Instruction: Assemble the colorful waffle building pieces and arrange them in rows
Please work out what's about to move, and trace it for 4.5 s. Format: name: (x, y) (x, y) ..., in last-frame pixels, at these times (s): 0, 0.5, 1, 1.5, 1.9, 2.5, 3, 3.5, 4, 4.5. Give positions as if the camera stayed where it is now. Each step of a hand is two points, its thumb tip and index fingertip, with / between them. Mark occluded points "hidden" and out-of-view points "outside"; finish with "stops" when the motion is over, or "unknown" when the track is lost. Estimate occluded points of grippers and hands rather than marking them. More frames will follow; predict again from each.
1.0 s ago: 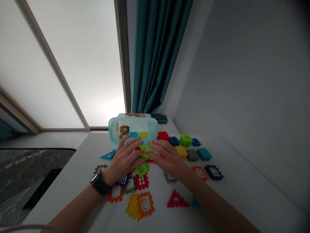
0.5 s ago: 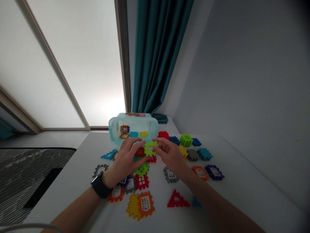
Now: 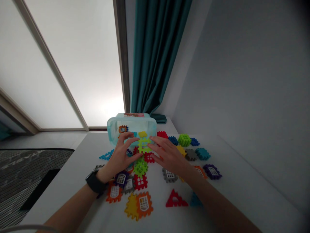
lime green square waffle piece: (144, 146) (146, 148) (147, 148) (143, 151) (144, 153) (146, 151) (147, 151) (149, 151) (165, 144) (186, 132)
left hand: (140, 152)/(139, 141) (140, 154)/(141, 143) (138, 150)/(140, 147) (135, 148)/(138, 147) (136, 149)/(140, 148) (141, 157)/(142, 145) (143, 157)/(143, 145) (146, 159)/(144, 147) (149, 162)/(153, 156) (175, 153)/(178, 149)
right hand: (154, 155)/(147, 148) (154, 154)/(149, 151) (151, 156)/(148, 151) (151, 157)/(146, 153) (150, 159)/(146, 154) (151, 158)/(148, 153) (152, 157)/(148, 152) (153, 158)/(149, 153) (169, 150)/(165, 143) (189, 138)/(187, 134)

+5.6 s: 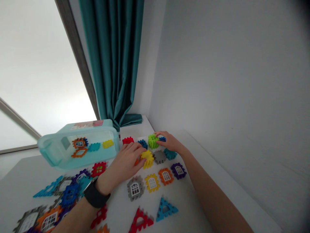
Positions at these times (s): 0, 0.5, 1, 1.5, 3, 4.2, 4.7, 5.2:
lime green square waffle piece: (153, 138) (153, 138) (153, 138) (146, 146) stops
orange waffle piece with white window: (49, 220) (49, 220) (49, 220) (49, 220) hidden (54, 226) (61, 217) (64, 214)
left hand: (144, 159)/(147, 154) (144, 160)/(147, 154) (144, 160)/(146, 154) (130, 166)/(133, 160) (51, 224)/(61, 212) (41, 229)/(55, 204) (44, 225)/(50, 226) (58, 231)/(56, 207)
right hand: (157, 142)/(155, 139) (157, 143)/(156, 139) (157, 143)/(154, 138) (142, 155)/(139, 150) outside/(63, 231) (66, 223)/(68, 220) (62, 220)/(70, 223) (66, 217)/(72, 222)

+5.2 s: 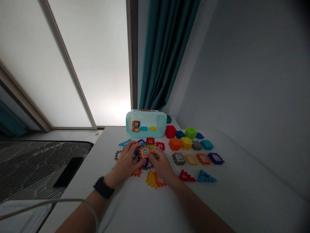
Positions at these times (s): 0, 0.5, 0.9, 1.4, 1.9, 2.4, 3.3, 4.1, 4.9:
orange waffle piece with white window: (145, 152) (145, 151) (144, 151) (145, 151) (145, 151) (145, 152) (168, 157) (205, 157) (205, 158)
left hand: (143, 159)/(142, 147) (140, 157)/(140, 146) (140, 157)/(141, 145) (141, 158)/(141, 147) (141, 158)/(141, 147) (142, 158)/(142, 148) (165, 164)/(164, 153) (199, 165)/(199, 162) (203, 165)/(202, 162)
right hand: (148, 152)/(149, 158) (150, 151)/(149, 152) (149, 158)/(145, 149) (149, 158)/(145, 150) (150, 158)/(145, 150) (149, 158)/(145, 150) (173, 164)/(168, 157) (211, 161)/(207, 155) (210, 163)/(204, 154)

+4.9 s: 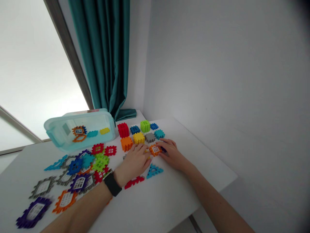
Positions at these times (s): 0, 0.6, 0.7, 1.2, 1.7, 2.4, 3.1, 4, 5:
blue square waffle piece: (76, 166) (76, 166) (76, 166) (76, 166) (76, 166) (76, 166) (76, 165) (78, 166) (77, 176)
left hand: (151, 159)/(152, 155) (151, 160)/(152, 156) (151, 160)/(151, 156) (147, 163)/(147, 158) (114, 166)/(116, 159) (67, 175)/(74, 170) (69, 178)/(73, 174) (73, 179)/(73, 173) (67, 183)/(71, 178)
right hand: (160, 153)/(155, 146) (160, 153)/(155, 146) (160, 153)/(155, 146) (156, 155)/(149, 149) (131, 164)/(122, 159) (81, 187)/(75, 180) (82, 192)/(75, 184) (82, 193)/(73, 186) (86, 177)/(77, 174)

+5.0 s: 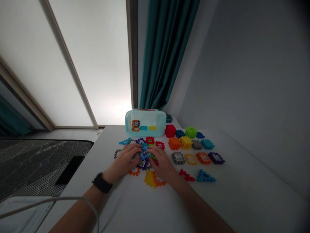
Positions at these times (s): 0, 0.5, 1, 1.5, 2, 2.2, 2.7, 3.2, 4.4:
left hand: (139, 157)/(142, 154) (141, 158)/(140, 145) (139, 156)/(140, 146) (138, 156)/(139, 148) (139, 156)/(140, 148) (139, 157)/(141, 149) (142, 158)/(142, 147) stops
right hand: (151, 158)/(146, 153) (150, 157)/(147, 155) (150, 158)/(147, 155) (152, 158)/(148, 149) (152, 158)/(148, 153) (153, 157)/(148, 153) (152, 153)/(151, 151) (152, 154)/(150, 148) (151, 159)/(147, 151)

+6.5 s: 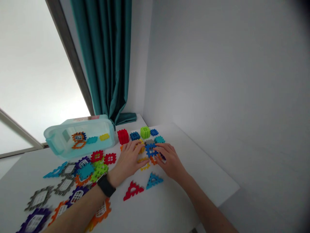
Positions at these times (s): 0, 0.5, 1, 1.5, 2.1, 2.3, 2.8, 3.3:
blue square waffle piece: (152, 150) (146, 144) (155, 130) stops
left hand: (147, 160)/(145, 147) (130, 151)/(132, 149) (133, 152)/(136, 149) (146, 151)/(150, 144) stops
right hand: (156, 156)/(153, 150) (151, 150)/(148, 146) (160, 133)/(158, 131) (159, 133)/(156, 131) stops

